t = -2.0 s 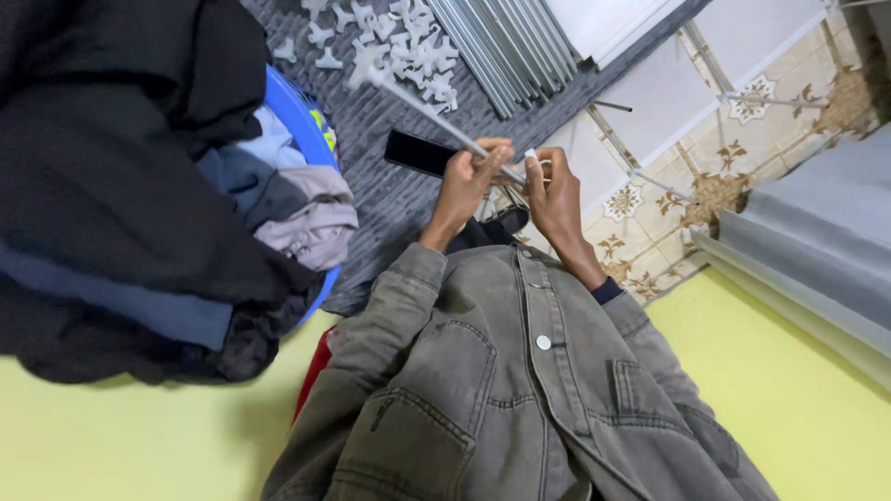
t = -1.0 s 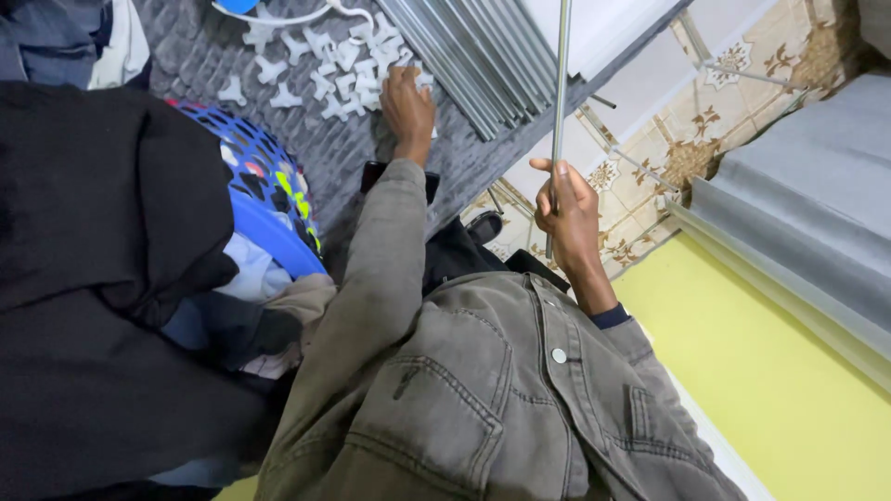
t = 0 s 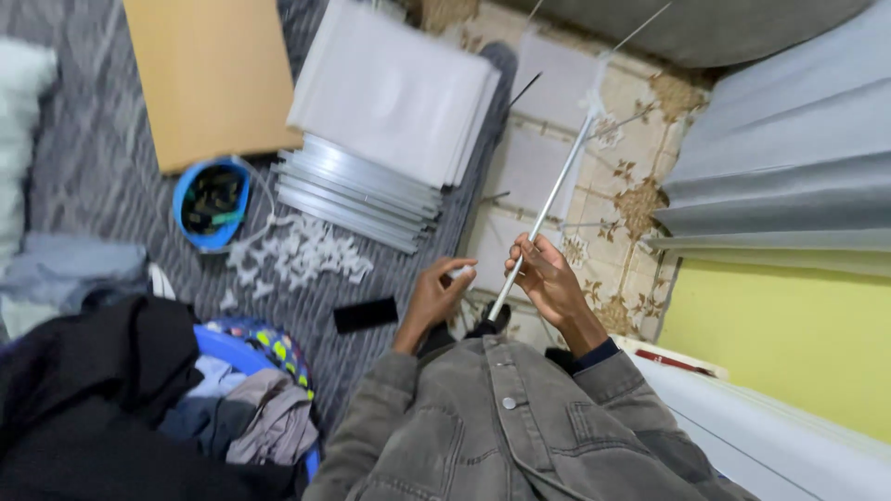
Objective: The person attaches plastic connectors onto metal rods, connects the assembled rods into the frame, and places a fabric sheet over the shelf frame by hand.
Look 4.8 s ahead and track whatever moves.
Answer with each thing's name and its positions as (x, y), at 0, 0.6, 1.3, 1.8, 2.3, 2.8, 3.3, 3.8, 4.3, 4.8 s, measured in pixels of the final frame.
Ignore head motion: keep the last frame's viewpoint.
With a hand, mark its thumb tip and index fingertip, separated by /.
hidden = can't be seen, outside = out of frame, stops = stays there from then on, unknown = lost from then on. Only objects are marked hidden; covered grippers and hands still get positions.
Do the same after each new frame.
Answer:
metal rod with white end connector: (546, 209) (688, 268) (660, 286) (651, 307) (629, 303) (630, 296) (632, 303) (623, 299) (640, 315) (646, 326)
white plastic connector: (454, 276) (533, 299) (483, 283) (491, 304) (474, 304) (473, 286) (484, 287) (493, 280) (508, 303) (525, 317)
left hand: (470, 275)/(471, 265) (559, 287)/(558, 297) (483, 276)/(488, 281) (493, 274)/(514, 262) (448, 270)/(489, 260) (440, 257)/(488, 253) (466, 255)/(496, 270) (483, 241)/(500, 268) (511, 252)/(523, 284) (542, 268)/(546, 295)
right hand: (529, 245)/(521, 243) (643, 271)/(634, 269) (882, 339)/(836, 260) (785, 286)/(774, 306) (758, 270)/(747, 298) (760, 278)/(745, 307) (766, 281)/(757, 311) (757, 285)/(749, 309) (788, 297)/(746, 316) (771, 296)/(756, 323)

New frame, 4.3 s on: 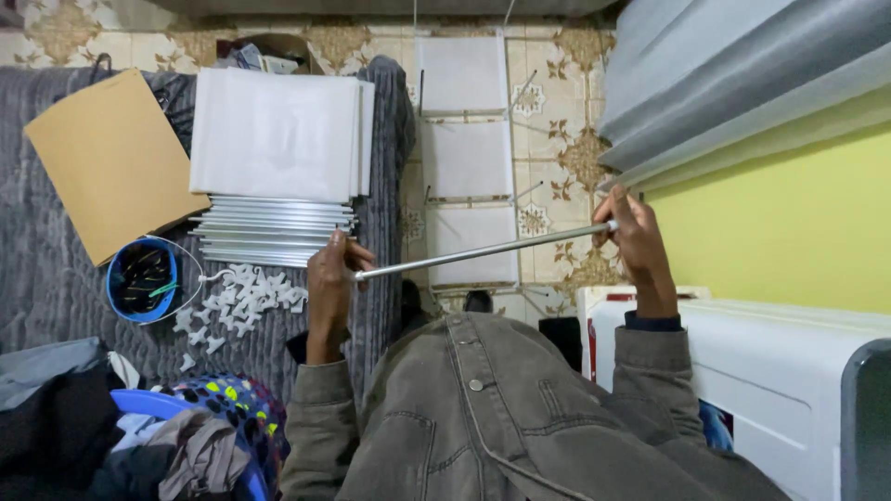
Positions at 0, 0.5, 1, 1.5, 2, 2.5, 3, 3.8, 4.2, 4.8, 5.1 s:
metal rod with white end connector: (484, 250) (499, 261) (509, 263) (526, 249) (531, 236) (529, 200) (507, 195) (501, 180) stops
white plastic connector: (354, 277) (385, 275) (409, 266) (429, 241) (439, 227) (446, 175) (435, 187) stops
left hand: (333, 230)/(369, 257) (374, 236)/(395, 260) (394, 234)/(406, 266) (413, 226)/(418, 229) (434, 225)/(441, 237) (448, 196)/(452, 201) (419, 205)/(427, 214) (431, 209)/(439, 213) stops
right hand: (619, 188)/(600, 221) (618, 194)/(617, 224) (627, 203)/(626, 235) (631, 213)/(628, 230) (629, 204)/(627, 207) (495, 199)/(493, 206) (444, 198)/(446, 202) (442, 194)/(443, 196) (444, 194)/(445, 198) stops

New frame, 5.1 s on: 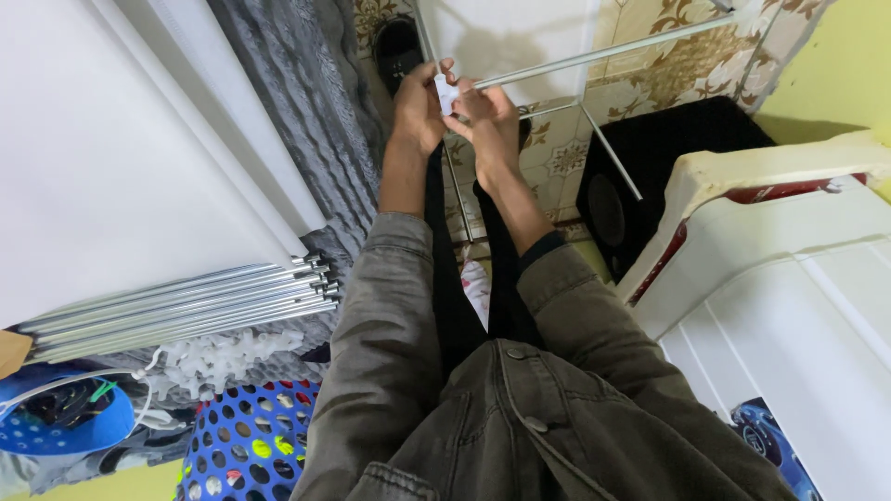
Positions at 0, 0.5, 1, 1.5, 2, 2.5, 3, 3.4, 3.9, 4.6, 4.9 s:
metal rod with white end connector: (606, 52) (600, 51) (589, 57) (589, 57) (589, 57) (587, 63) (592, 63) (596, 59) (592, 66) (607, 58) (612, 56)
left hand: (429, 60)/(449, 63) (430, 58)/(444, 68) (409, 108)/(431, 100) (513, 128)/(524, 116) (634, 60)/(633, 68) (679, 19)/(684, 23) (691, 12)/(711, 13) (693, 9)/(711, 13) (686, 21)/(697, 15) (670, 30)/(663, 30) (686, 22)/(676, 29)
right hand: (465, 85)/(459, 89) (453, 87)/(452, 93) (515, 100)/(502, 102) (612, 120)/(583, 112) (731, 37)/(704, 42) (699, 4)/(682, 11) (699, 3)/(675, 1) (691, 5)/(680, 15) (698, 19)/(677, 9) (732, 29)/(724, 4) (726, 27)/(722, 6)

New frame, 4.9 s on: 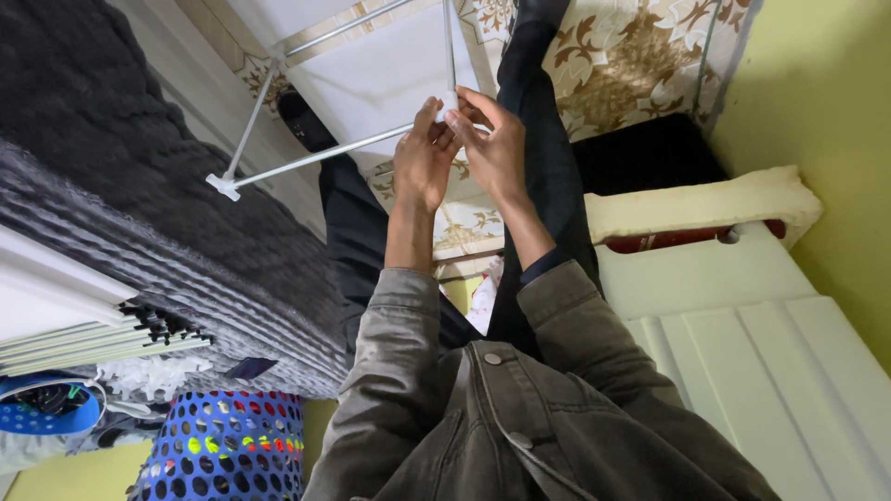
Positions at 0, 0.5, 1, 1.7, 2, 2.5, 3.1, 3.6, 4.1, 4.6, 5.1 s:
metal rod with white end connector: (337, 150) (330, 145) (328, 153) (325, 153) (329, 152) (332, 147) (332, 139) (370, 130) (369, 131) (345, 141) (345, 141)
white plastic connector: (223, 185) (223, 185) (223, 185) (223, 185) (223, 185) (223, 185) (223, 185) (253, 180) (259, 172) (245, 190) hidden
left hand: (428, 105)/(446, 103) (434, 114)/(451, 100) (463, 77)/(487, 75) (449, 75)/(475, 77) (454, 74)/(480, 69) (459, 74)/(479, 72) (420, 114)/(434, 95) (263, 172)/(262, 151) (259, 171)/(261, 152) (257, 211)/(235, 205) (232, 391)/(231, 363)
right hand: (447, 113)/(458, 88) (446, 100)/(455, 76) (456, 124)/(462, 107) (463, 124)/(469, 98) (460, 123)/(467, 96) (466, 102)/(465, 87) (475, 89)/(477, 70) (510, 68)/(515, 49) (505, 73)/(514, 52) (470, 172)/(481, 151) (245, 361)/(258, 320)

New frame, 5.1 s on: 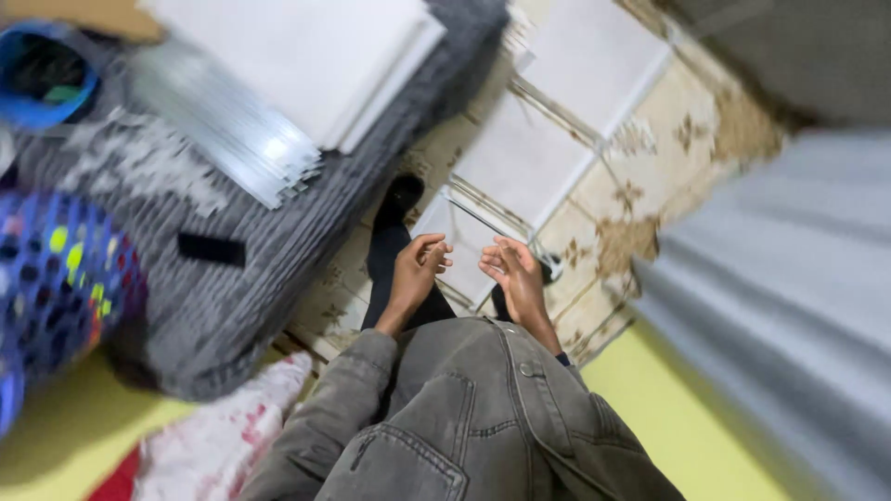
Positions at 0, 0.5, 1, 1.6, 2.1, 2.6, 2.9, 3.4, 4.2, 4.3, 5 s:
left hand: (443, 246)/(446, 237) (326, 183)/(338, 181) (258, 184)/(270, 181) (240, 151)/(257, 150) (264, 155)/(282, 154) (312, 166)/(328, 166) (343, 187)/(358, 194) (372, 247)/(383, 252) (251, 310)/(267, 304) (244, 303)/(258, 289) (272, 190)/(259, 182)
right hand: (509, 244)/(499, 239) (382, 172)/(381, 174) (282, 152)/(284, 157) (266, 155)/(270, 160) (273, 152)/(272, 159) (334, 184)/(330, 188) (376, 219)/(372, 215) (396, 307)/(391, 295) (312, 332)/(309, 324) (301, 325)/(300, 319) (281, 263)/(283, 265)

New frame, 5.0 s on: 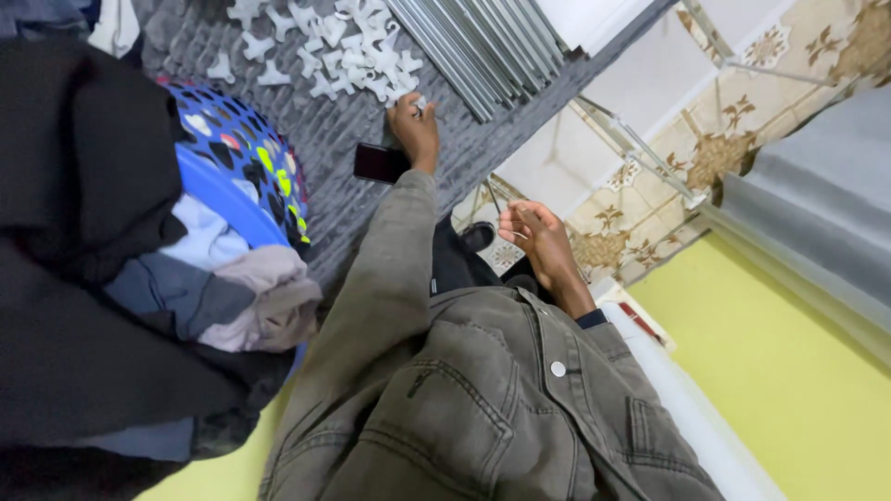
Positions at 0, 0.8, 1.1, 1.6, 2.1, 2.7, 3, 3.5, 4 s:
plain metal rod: hidden (421, 51) (414, 47) (474, 140) (653, 361) (780, 443) (782, 438) (761, 429) (738, 419)
white plastic connector: (419, 104) (454, 116) (447, 129) (457, 227) (615, 362) (691, 380) (736, 390) (746, 417) (774, 393)
left hand: (432, 104)/(417, 93) (474, 102)/(465, 111) (471, 114)/(467, 122) (485, 220)/(483, 227) (631, 383)/(611, 374) (761, 372)/(710, 393) (775, 380)/(752, 389) (766, 439)/(759, 404) (787, 419)/(784, 381)
right hand: (523, 208)/(511, 207) (516, 208)/(504, 209) (529, 217)/(518, 217) (557, 251)/(544, 242) (675, 379)/(695, 381) (777, 454)/(791, 424) (797, 465)/(790, 426) (766, 436)/(765, 407) (751, 418)/(734, 393)

